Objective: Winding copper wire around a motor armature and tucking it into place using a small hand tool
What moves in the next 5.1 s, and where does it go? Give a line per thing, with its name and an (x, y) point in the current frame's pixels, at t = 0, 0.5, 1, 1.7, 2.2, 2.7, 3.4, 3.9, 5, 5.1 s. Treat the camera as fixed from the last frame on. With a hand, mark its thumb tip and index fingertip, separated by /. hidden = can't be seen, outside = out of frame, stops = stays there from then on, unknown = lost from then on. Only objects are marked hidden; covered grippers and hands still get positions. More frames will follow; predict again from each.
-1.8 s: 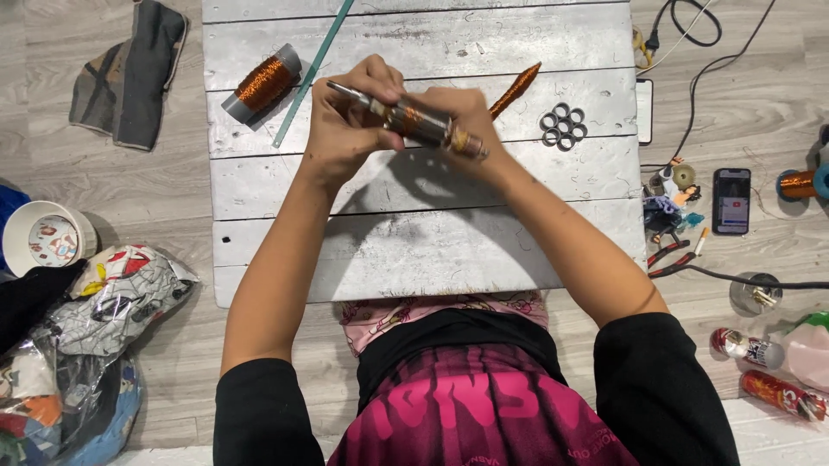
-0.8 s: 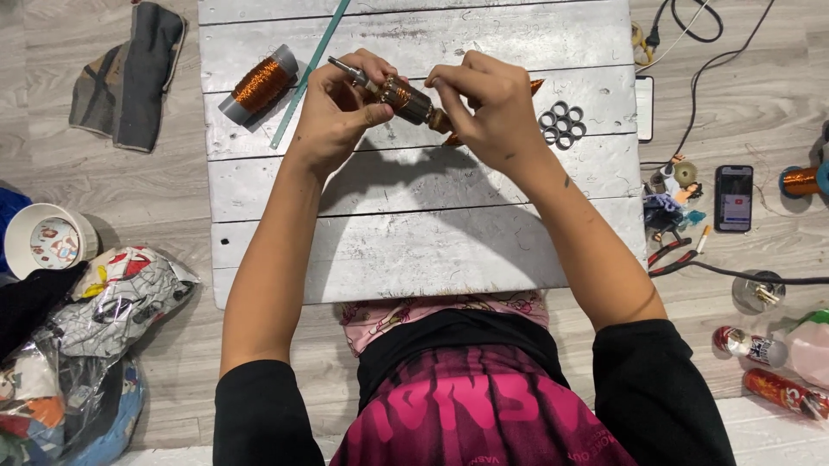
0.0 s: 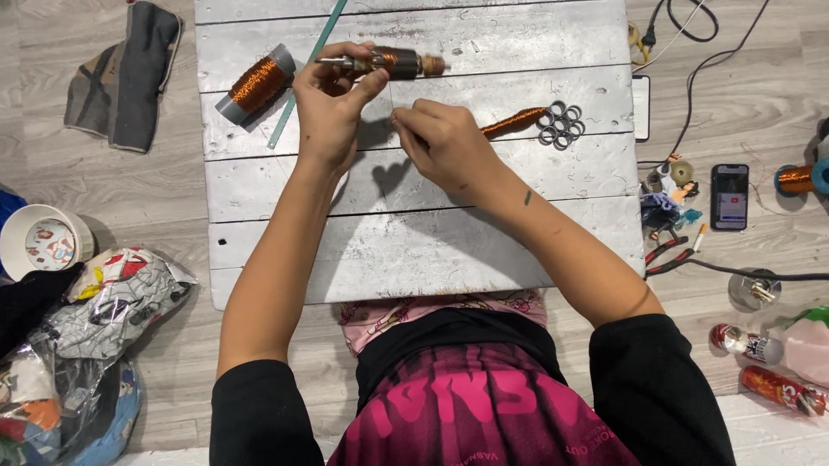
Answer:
motor armature with copper windings: (392, 62) (411, 111) (391, 69) (400, 106) (383, 57) (403, 102) (390, 90) (396, 108) (387, 112) (380, 104)
slim stick wound with copper wire: (500, 127) (471, 155) (483, 141) (463, 184) (416, 187) (386, 171) (391, 160) (396, 134) hidden hidden
left hand: (387, 84)/(368, 57) (404, 125)/(412, 87) (370, 90)/(349, 58) (387, 123)/(367, 86) (380, 74)/(357, 48) (394, 117)/(374, 83) (383, 100)/(377, 64) (386, 119)/(374, 83) (374, 117)/(359, 73) (351, 107)/(346, 65)
right hand: (400, 127)/(391, 122) (432, 92)/(422, 90) (394, 128)/(382, 127) (440, 75)/(429, 79) (397, 122)/(383, 124) (433, 77)/(422, 84) (412, 104)/(401, 104) (425, 89)/(413, 93) (446, 64)/(432, 69) (432, 77)/(417, 81)

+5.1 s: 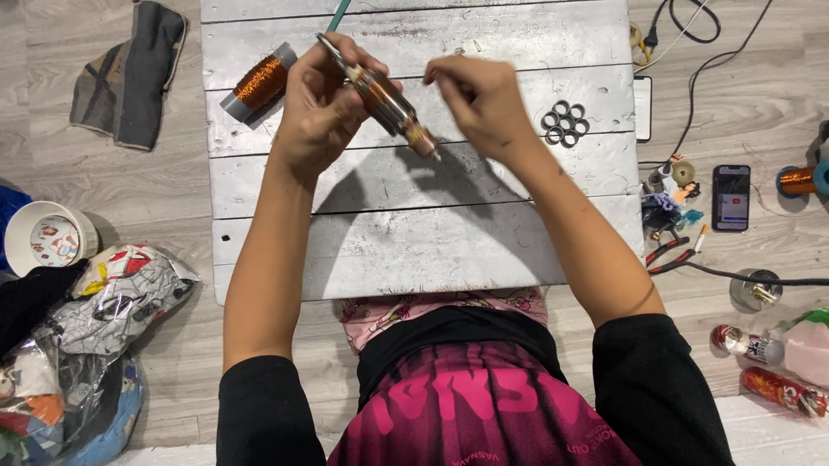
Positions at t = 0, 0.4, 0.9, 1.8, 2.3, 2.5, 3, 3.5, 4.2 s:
motor armature with copper windings: (385, 102) (370, 63) (386, 111) (403, 129) (410, 133) (387, 73) (382, 70) (391, 98) (377, 69)
slim stick wound with copper wire: hidden (466, 95) (466, 151) (478, 177) (454, 188) (444, 193) (421, 204) (446, 197) (411, 193)
left hand: (356, 105)/(351, 63) (363, 68)/(335, 34) (363, 113)/(358, 66) (401, 133)/(414, 71) (385, 134)/(381, 84) (360, 88)/(337, 40) (374, 86)/(355, 53) (384, 109)/(348, 65) (373, 77)/(346, 31)
right hand: (436, 76)/(421, 80) (397, 135)/(385, 129) (438, 84)/(424, 90) (436, 94)/(425, 96) (397, 126)/(384, 94) (390, 151)/(367, 144) (418, 115)/(407, 124) (450, 89)/(435, 94) (405, 137)/(390, 131)

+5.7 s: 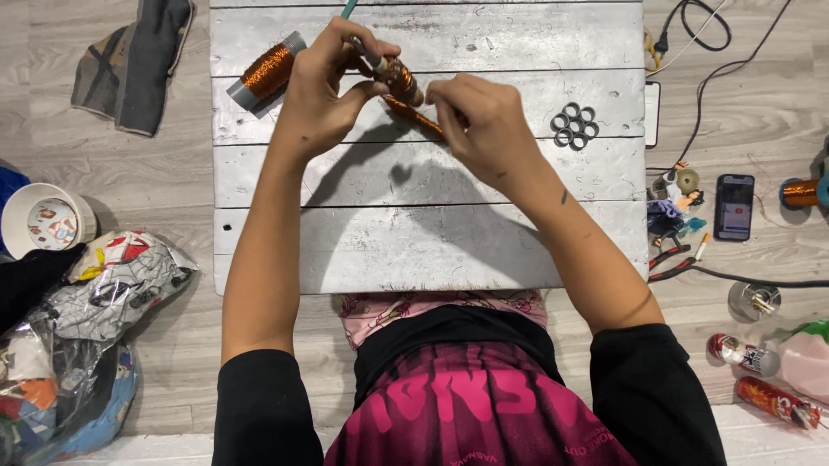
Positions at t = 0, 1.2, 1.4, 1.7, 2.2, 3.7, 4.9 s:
motor armature with copper windings: (396, 79) (396, 86) (400, 111) (407, 122) (411, 131) (436, 110) (433, 33)
slim stick wound with copper wire: (422, 123) (467, 99) (487, 87) (487, 87) (487, 87) (487, 87) (490, 117)
left hand: (384, 92)/(372, 56) (390, 95)/(384, 32) (380, 114)/(408, 42) (386, 125)/(416, 58) (391, 131)/(403, 78) (413, 93)/(439, 24) outside
right hand: (438, 98)/(426, 97) (416, 138)/(404, 124) (430, 117)/(421, 109) (442, 104)/(430, 93) (443, 100)/(433, 96) (446, 84)/(435, 114) (413, 102)/(393, 91)

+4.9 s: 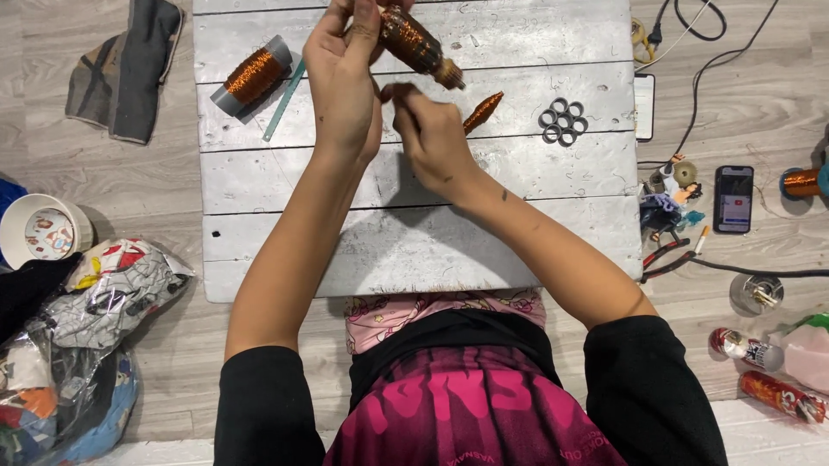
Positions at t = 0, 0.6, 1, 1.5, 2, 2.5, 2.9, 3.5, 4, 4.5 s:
motor armature with copper windings: (409, 41) (384, 55) (388, 72) (404, 68) (402, 44) (395, 70) (392, 85) (384, 65) (392, 99) (385, 51)
slim stick wound with copper wire: (471, 122) (461, 180) (464, 178) (447, 182) (431, 187) (435, 189) (418, 176) (397, 173) (403, 166) (387, 155)
left hand: (369, 8)/outside (372, 26)/(379, 24) (366, 35)/(375, 35) (353, 42)/(378, 28) (393, 45)/(385, 28) (387, 61)/(385, 43) (350, 56)/(362, 38) (384, 45)/(388, 34) (378, 56)/(388, 49) (346, 34)/(359, 18)
right hand: (398, 108)/(378, 99) (409, 87)/(403, 93) (429, 66)/(424, 75) (415, 93)/(403, 96) (395, 111)/(388, 123) (436, 73)/(426, 81) (428, 72)/(419, 83) (401, 117)/(391, 121) (415, 97)/(406, 105) (394, 124)/(387, 135)

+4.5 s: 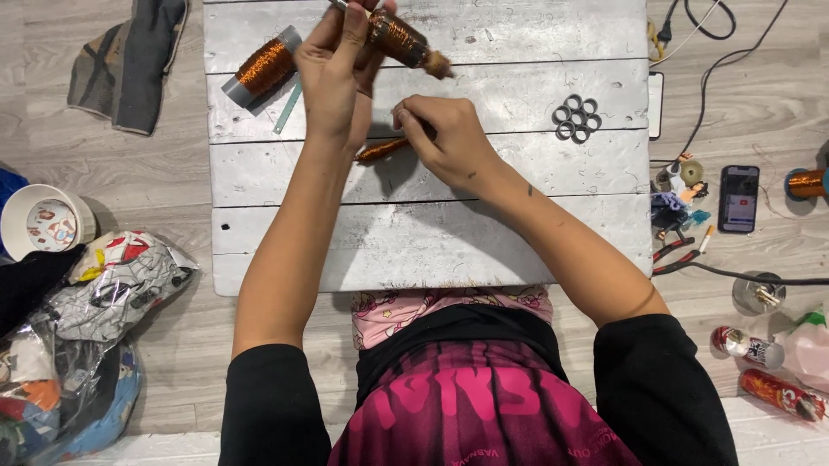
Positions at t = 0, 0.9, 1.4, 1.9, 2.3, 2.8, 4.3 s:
motor armature with copper windings: (396, 39) (406, 43) (390, 55) (387, 67) (394, 58) (414, 101) (399, 55)
slim stick wound with copper wire: (396, 146) (412, 81) (438, 126) (503, 31) (460, 65) (476, 137) (412, 166)
left hand: (357, 20)/(370, 5) (354, 12)/outside (385, 33)/(387, 18) (340, 34)/(348, 19) (384, 42)/(388, 23) (381, 70)/(388, 62) (371, 34)/(380, 20)
right hand: (402, 116)/(395, 127) (427, 82)/(425, 90) (420, 57)/(425, 65) (426, 61)/(421, 64) (413, 96)/(415, 100) (446, 60)/(439, 63) (406, 120)/(398, 128)

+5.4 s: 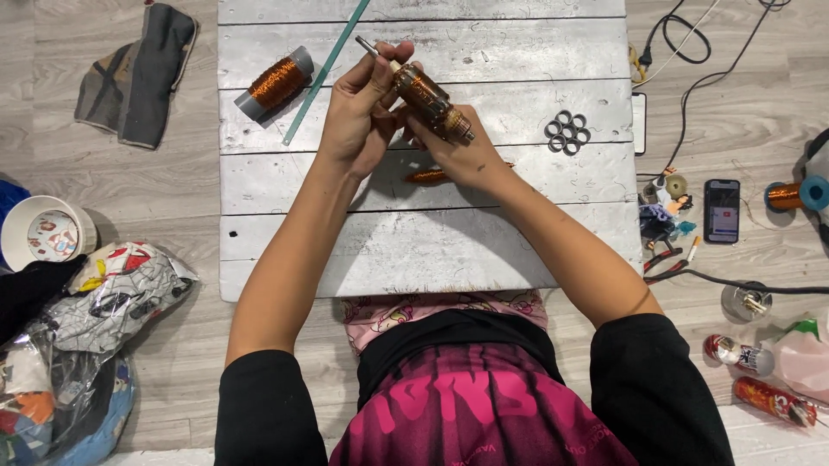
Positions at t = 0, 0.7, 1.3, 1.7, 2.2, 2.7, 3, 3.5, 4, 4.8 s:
motor armature with copper windings: (421, 93) (414, 87) (403, 77) (395, 72) (376, 57) (396, 77) (413, 94) (396, 84) (392, 75) (405, 101)
slim stick wound with copper wire: (447, 173) (447, 173) (447, 173) (451, 173) (454, 195) (463, 205) stops
left hand: (380, 66)/(391, 53) (375, 63)/(390, 47) (357, 54)/(373, 41) (352, 51)/(362, 38) (327, 48)/(335, 29) (357, 54)/(367, 39) (380, 66)/(393, 54) (373, 58)/(381, 50) (370, 59)/(375, 46) (387, 68)/(394, 59)
right hand: (410, 123)/(408, 134) (461, 145)/(445, 60) (454, 137)/(452, 135) (452, 137)/(479, 167) (420, 150)/(420, 160) (480, 125)/(448, 27) (442, 96)/(425, 70) (437, 110)/(443, 107) (407, 143)/(402, 136) (461, 83)/(455, 85)

